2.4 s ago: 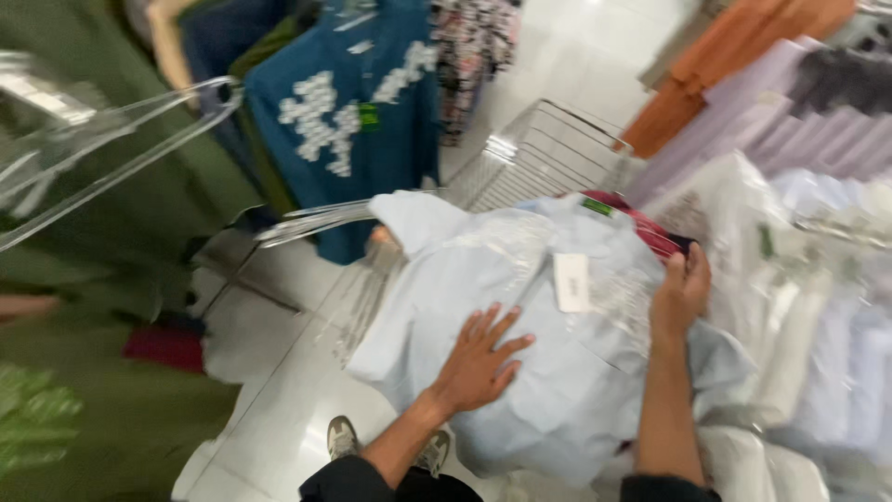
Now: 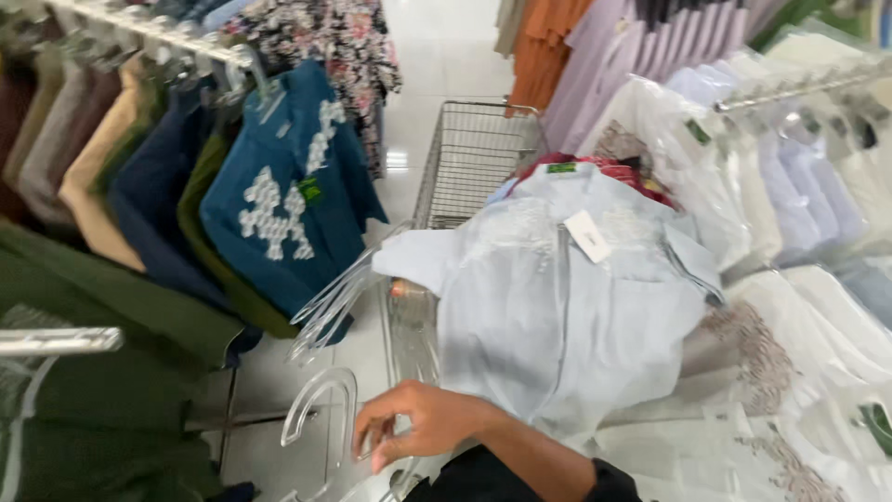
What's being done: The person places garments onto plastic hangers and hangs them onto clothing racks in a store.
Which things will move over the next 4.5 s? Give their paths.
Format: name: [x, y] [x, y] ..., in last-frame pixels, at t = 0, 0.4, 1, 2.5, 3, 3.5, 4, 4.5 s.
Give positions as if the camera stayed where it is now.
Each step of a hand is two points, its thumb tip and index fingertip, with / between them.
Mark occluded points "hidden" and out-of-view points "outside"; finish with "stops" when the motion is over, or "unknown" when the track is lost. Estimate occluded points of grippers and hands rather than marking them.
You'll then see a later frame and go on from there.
light blue embroidered shirt: [557, 300] [557, 300] [580, 285] [594, 286] [590, 285] stops
clear plastic hanger: [341, 467] [525, 312] [659, 197] [573, 194] [557, 194] [553, 195] [560, 207] [569, 204]
right hand: [373, 461]/[355, 451] [637, 313]/[626, 309] [735, 200]/[742, 203] [619, 180]/[592, 187] [614, 228]/[609, 212] [629, 237]/[621, 220] [670, 235]/[678, 224] [656, 223]/[654, 212]

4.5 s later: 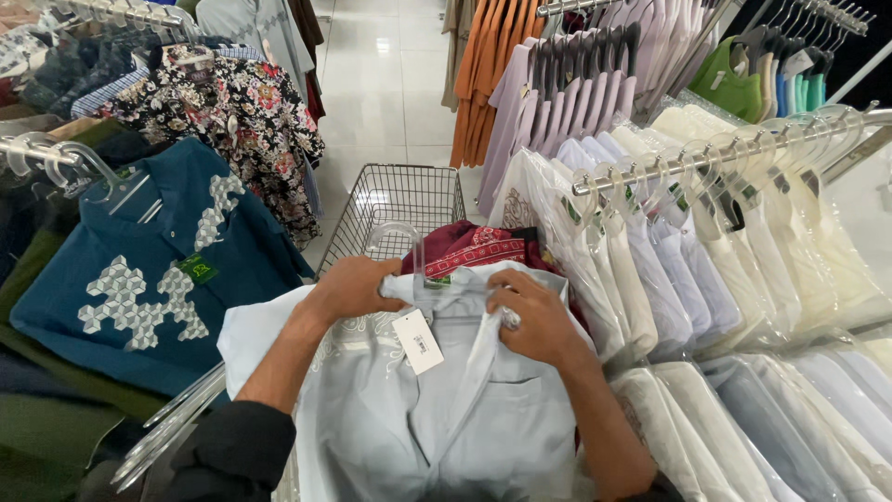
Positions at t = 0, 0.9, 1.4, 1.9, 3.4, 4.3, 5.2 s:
light blue embroidered shirt: [432, 397] [446, 397] [424, 390] [411, 392] [424, 401] [427, 410] [430, 395]
clear plastic hanger: [425, 296] [443, 276] [438, 279] stops
left hand: [405, 308]/[399, 281] [434, 308]/[427, 273] [411, 316]/[402, 287] [399, 436]/[385, 410] [397, 439]/[406, 430] [413, 429]/[419, 423] [416, 425]/[423, 411]
right hand: [498, 325]/[491, 315] [500, 309]/[512, 279] [428, 349]/[446, 326] [435, 358]/[445, 344] [434, 423]/[433, 424] [432, 431]/[430, 429] [444, 423]/[439, 426]

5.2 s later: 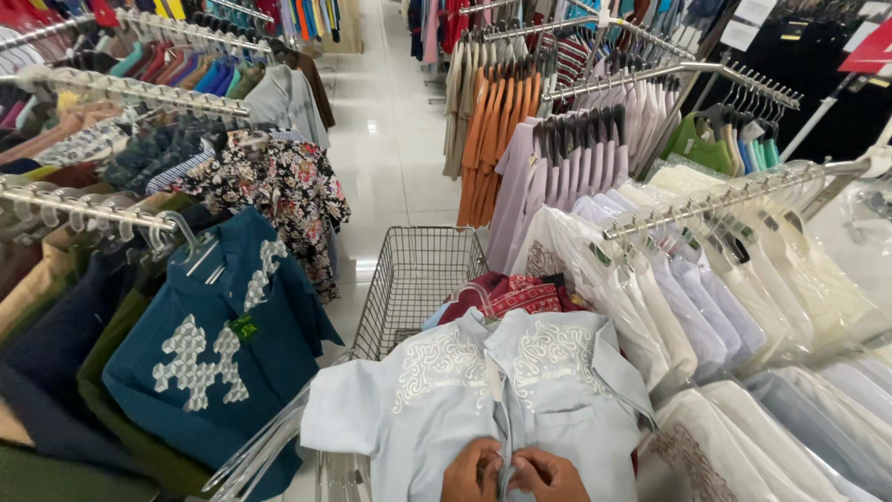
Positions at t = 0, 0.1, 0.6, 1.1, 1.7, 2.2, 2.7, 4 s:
left hand: [495, 461]/[498, 448] [496, 460]/[498, 446] [501, 456]/[498, 436] [497, 456]/[506, 444] [488, 446]/[482, 426] [490, 407]/[494, 393] [497, 398]/[481, 372] [498, 405]/[493, 397]
right hand: [517, 460]/[511, 464] [514, 464]/[510, 463] [505, 463]/[513, 463] [512, 455]/[514, 455] [524, 438]/[527, 423] [527, 395]/[524, 380] [510, 399]/[522, 401] [516, 410]/[521, 408]

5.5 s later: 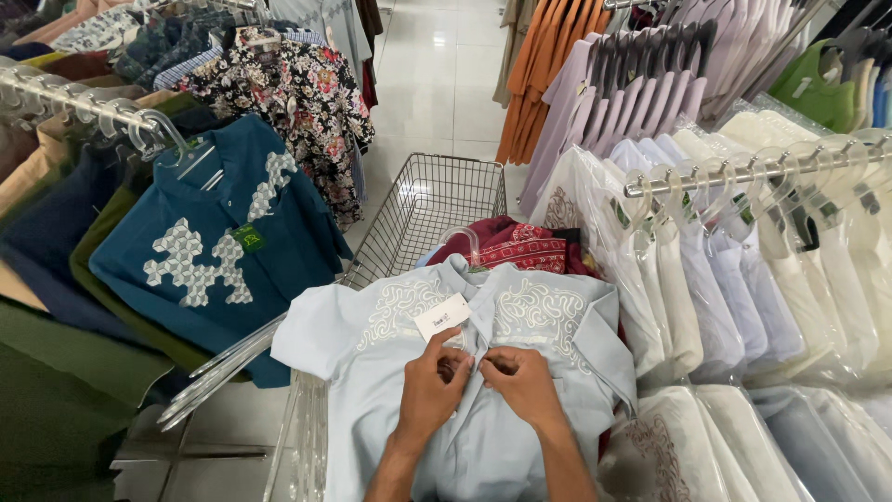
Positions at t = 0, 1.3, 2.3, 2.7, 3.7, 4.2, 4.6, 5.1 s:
light blue embroidered shirt: [471, 388] [459, 388] stops
left hand: [469, 361]/[461, 332] [447, 322]/[433, 307] [475, 311]/[472, 332] [462, 268]/[456, 245] [469, 314]/[461, 319] [459, 318]/[461, 314] [463, 313]/[458, 315] [460, 314]/[455, 318]
right hand: [484, 364]/[479, 373] [449, 320]/[484, 294] [500, 317]/[502, 322] [493, 315]/[493, 321] [491, 318]/[496, 338] [485, 318]/[489, 338] [478, 321]/[480, 318] [469, 318]/[471, 314]

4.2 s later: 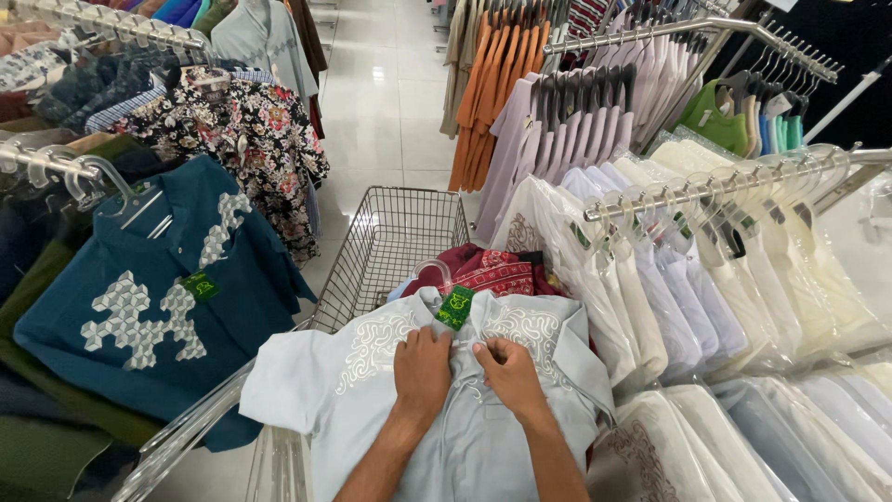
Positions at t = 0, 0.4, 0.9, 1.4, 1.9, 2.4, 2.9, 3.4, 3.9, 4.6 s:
light blue embroidered shirt: [457, 416] [458, 415] [452, 414] [452, 416] [458, 418] [461, 421] [458, 419] [455, 417] [447, 409] [446, 452]
clear plastic hanger: [450, 293] [450, 293] [450, 293] [450, 293] [450, 293] [450, 293] [450, 293] [450, 293] [447, 302] [443, 346]
left hand: [446, 347]/[447, 343] [453, 342]/[447, 344] [449, 343]/[444, 348] [453, 344]/[455, 349] [452, 346]/[459, 352] [451, 347]/[452, 349] [451, 347]/[452, 348] [454, 345]/[453, 354] [407, 336]/[400, 319] [376, 364]/[364, 352]
right hand: [476, 344]/[481, 364] [468, 348]/[468, 345] [460, 346]/[460, 342] [465, 351]/[465, 346] [455, 353]/[461, 350] [465, 352]/[463, 358] [462, 347]/[465, 352] [464, 341]/[464, 346] [494, 326]/[498, 298] [496, 375]/[484, 323]

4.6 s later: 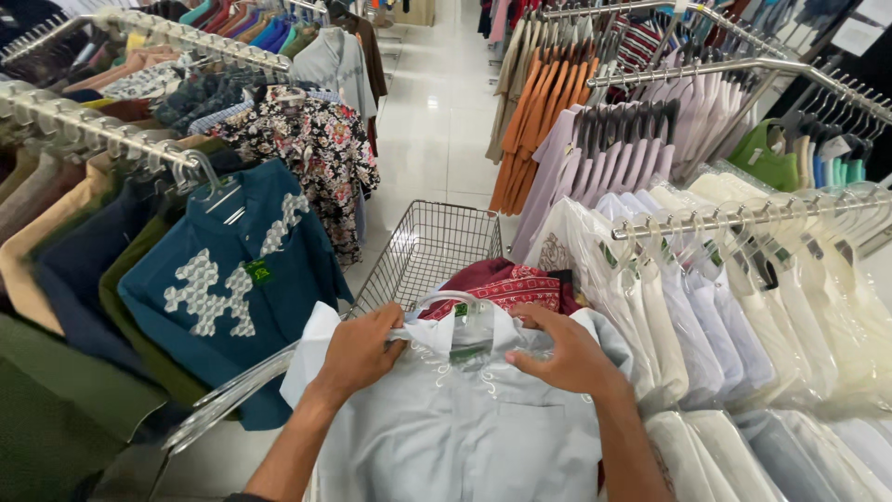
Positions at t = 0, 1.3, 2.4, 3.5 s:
light blue embroidered shirt: [460, 425] outside outside outside
clear plastic hanger: [467, 332] outside outside outside
left hand: [405, 341]/[396, 327] outside outside outside
right hand: [513, 360]/[506, 312] outside outside outside

